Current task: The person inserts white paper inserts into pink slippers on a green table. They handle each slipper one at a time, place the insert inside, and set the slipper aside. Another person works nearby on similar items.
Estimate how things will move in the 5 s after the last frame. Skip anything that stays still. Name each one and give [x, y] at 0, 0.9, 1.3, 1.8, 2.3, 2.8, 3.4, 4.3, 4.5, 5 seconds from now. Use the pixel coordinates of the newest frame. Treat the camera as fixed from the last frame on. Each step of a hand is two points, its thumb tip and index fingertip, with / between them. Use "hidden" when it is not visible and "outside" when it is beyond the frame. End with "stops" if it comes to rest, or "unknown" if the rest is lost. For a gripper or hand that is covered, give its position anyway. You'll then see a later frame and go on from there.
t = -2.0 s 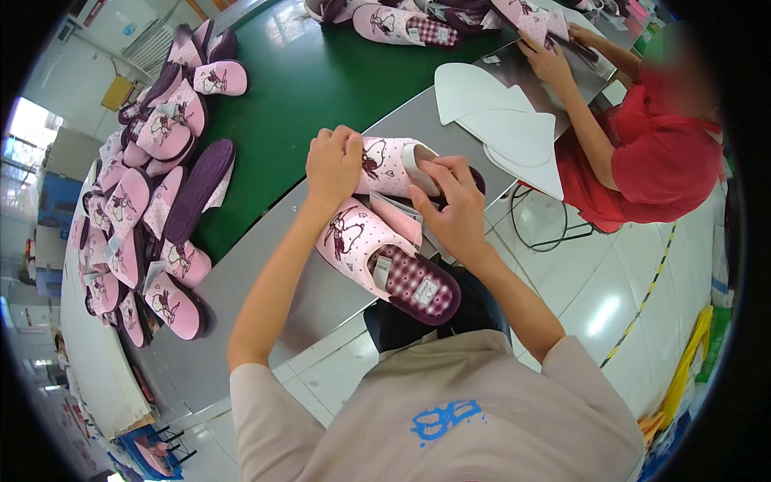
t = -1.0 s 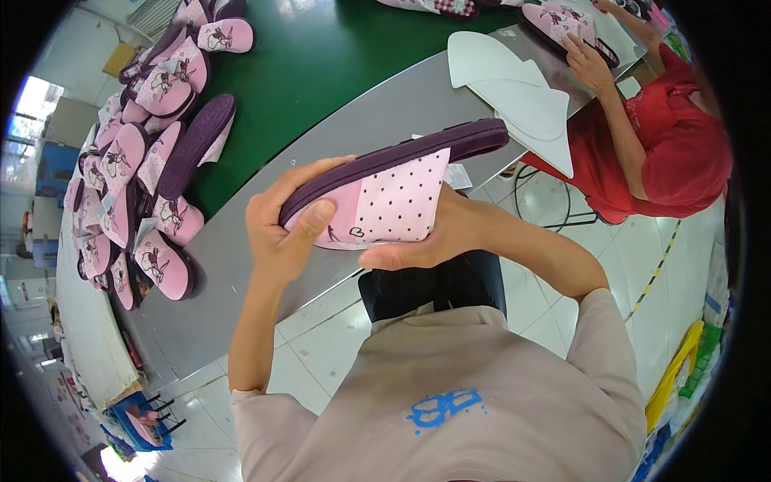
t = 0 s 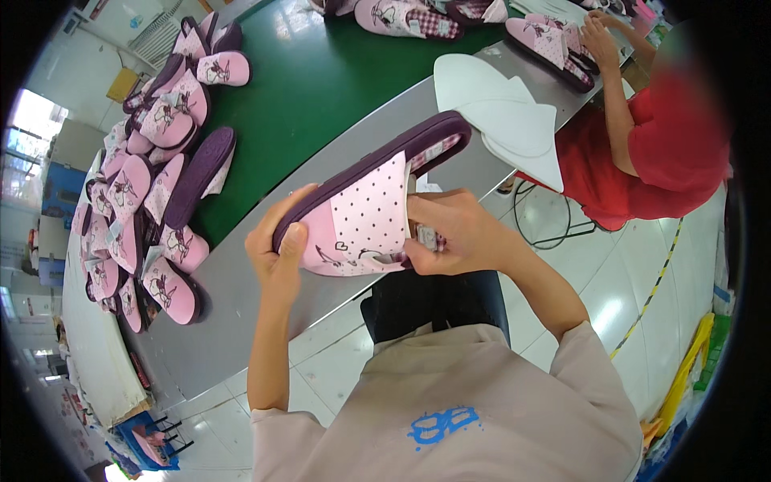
pink slipper with purple sole: [371, 196] [377, 187] [378, 190] [378, 203] [380, 211] [368, 192] [382, 206] [393, 245] [396, 240] [388, 233]
left hand: [302, 222]/[304, 190] [322, 191]/[325, 176] [333, 192]/[332, 176] [307, 192]/[321, 174] [319, 209]/[332, 186] [296, 188]/[312, 168] [303, 190]/[316, 170] [341, 276]/[336, 218] [344, 279]/[341, 219] [340, 273]/[333, 217]
right hand: [409, 237]/[393, 221] [384, 220]/[354, 199] [374, 225]/[352, 197] [368, 226]/[351, 209] [359, 251]/[332, 217] [392, 219]/[355, 200] [381, 270]/[370, 234] [398, 342]/[352, 272] [395, 331]/[357, 281] [368, 303]/[344, 266]

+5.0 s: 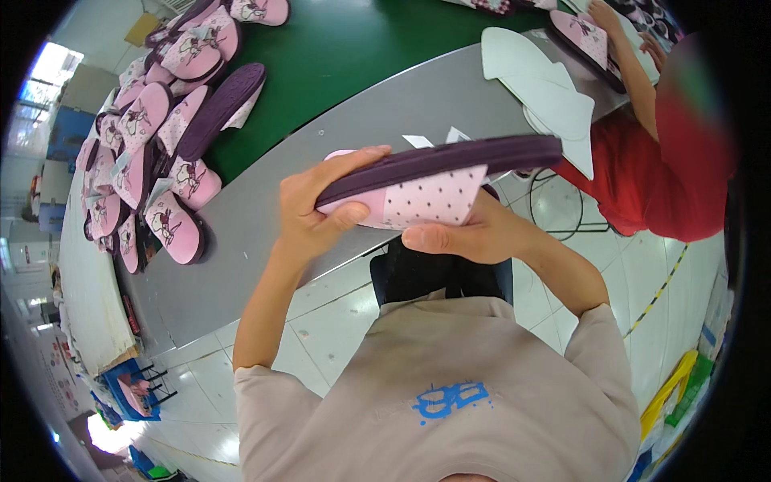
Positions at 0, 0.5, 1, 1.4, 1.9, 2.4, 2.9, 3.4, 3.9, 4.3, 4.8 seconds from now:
pink slipper with purple sole: [434, 178] [441, 184] [440, 167] [454, 111] [438, 123] outside outside outside outside hidden hidden
pink slipper with purple sole: [347, 157] [347, 157] [347, 157] [347, 157] [409, 191] outside outside outside outside hidden hidden
pink slipper with purple sole: [173, 225] [173, 225] [173, 225] [173, 225] [173, 225] [173, 225] [173, 225] [180, 226] [227, 214] [435, 140] [464, 139]
pink slipper with purple sole: [194, 181] [194, 181] [194, 181] [194, 181] [194, 181] [194, 181] [194, 181] [194, 181] [194, 181] [265, 169] [414, 191]
left hand: [378, 213]/[376, 154] [390, 187]/[398, 148] [395, 143]/[401, 131] [352, 180]/[343, 128] [386, 236]/[349, 177] [328, 253]/[302, 218] [332, 246]/[318, 222] [191, 210]/[157, 206] [212, 188]/[206, 202] [425, 227]/[423, 183] [389, 239]/[390, 182]
right hand: [406, 248]/[381, 207] [402, 259]/[382, 203] [416, 215]/[399, 173] [436, 125]/[457, 126] [438, 208]/[444, 153] outside outside [479, 45]/[466, 12] [449, 159]/[440, 130] [455, 189]/[437, 153] [496, 113]/[483, 102]

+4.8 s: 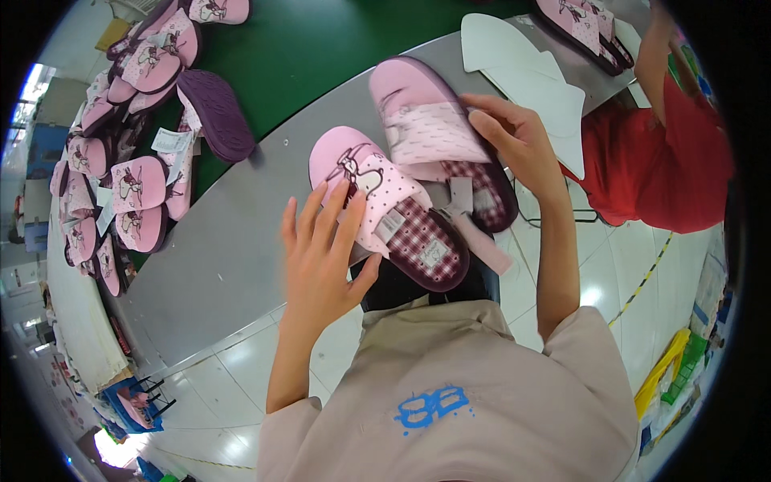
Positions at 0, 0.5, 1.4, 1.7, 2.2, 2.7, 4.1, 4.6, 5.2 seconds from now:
pink slipper with purple sole: [442, 142] [450, 117] stops
pink slipper with purple sole: [388, 207] [404, 201] [405, 199] [400, 199] [386, 209] stops
white paper insert: [494, 46] [494, 46] [483, 39] [486, 14] [402, 232] [285, 292] [284, 269] [307, 294] [326, 279]
white paper insert: hidden hidden hidden hidden hidden hidden hidden [354, 261] [456, 222]
left hand: [365, 255]/[361, 198] [406, 237]/[400, 171] [388, 206]/[399, 160] [393, 216]/[382, 166] [358, 257]/[296, 147] [225, 278]/[256, 171] [231, 258]/[278, 194] [285, 268]/[310, 248] [263, 266]/[277, 275]
right hand: [478, 113]/[463, 99] [510, 98]/[526, 58] [451, 63]/[467, 39] [497, 32]/[487, 16] [516, 238]/[511, 209] [323, 361]/[308, 299] [306, 307]/[295, 238] [320, 309]/[330, 221] [509, 193]/[500, 187]

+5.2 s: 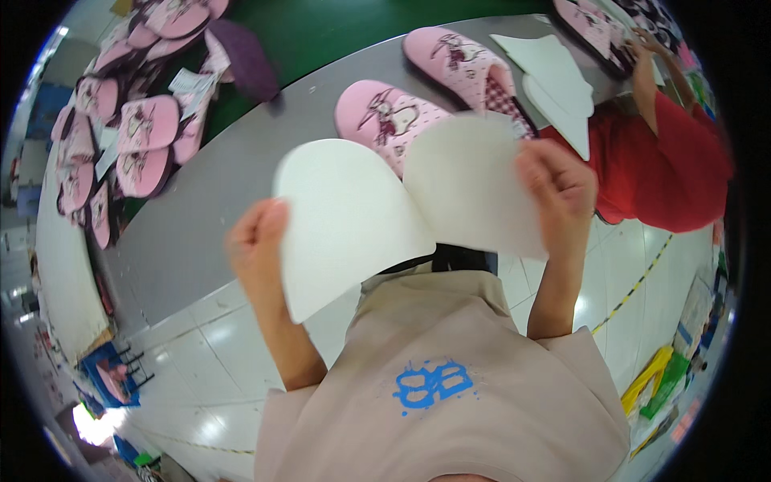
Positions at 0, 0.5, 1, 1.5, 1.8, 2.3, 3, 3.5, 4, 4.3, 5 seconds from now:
pink slipper with purple sole: [392, 127] [392, 127] [392, 127] [392, 127] [418, 140] [413, 140] [410, 132] [422, 137] [416, 152] [423, 148] [425, 143]
white paper insert: [343, 219] [473, 176] [466, 249] [501, 208] [475, 179] [448, 154] [430, 143] [427, 134] hidden hidden hidden
white paper insert: [472, 183] [550, 83] stops
left hand: [277, 200]/[289, 214] [392, 197]/[391, 184] [434, 257]/[415, 164] [410, 214]/[397, 123] [392, 180]/[410, 98] [399, 181]/[414, 102] [410, 177]/[409, 98] [379, 107]/[389, 93] [345, 76]/[351, 80] [322, 83]/[332, 78] [367, 181]/[383, 129]
right hand: [529, 151]/[520, 147] [611, 201]/[585, 136] [487, 287]/[475, 274] [519, 235]/[517, 209] [479, 205]/[499, 180] [430, 173]/[446, 154] [422, 155]/[436, 153] [428, 187]/[445, 155] [416, 196]/[420, 192] [421, 228]/[411, 190] [385, 219]/[363, 198]

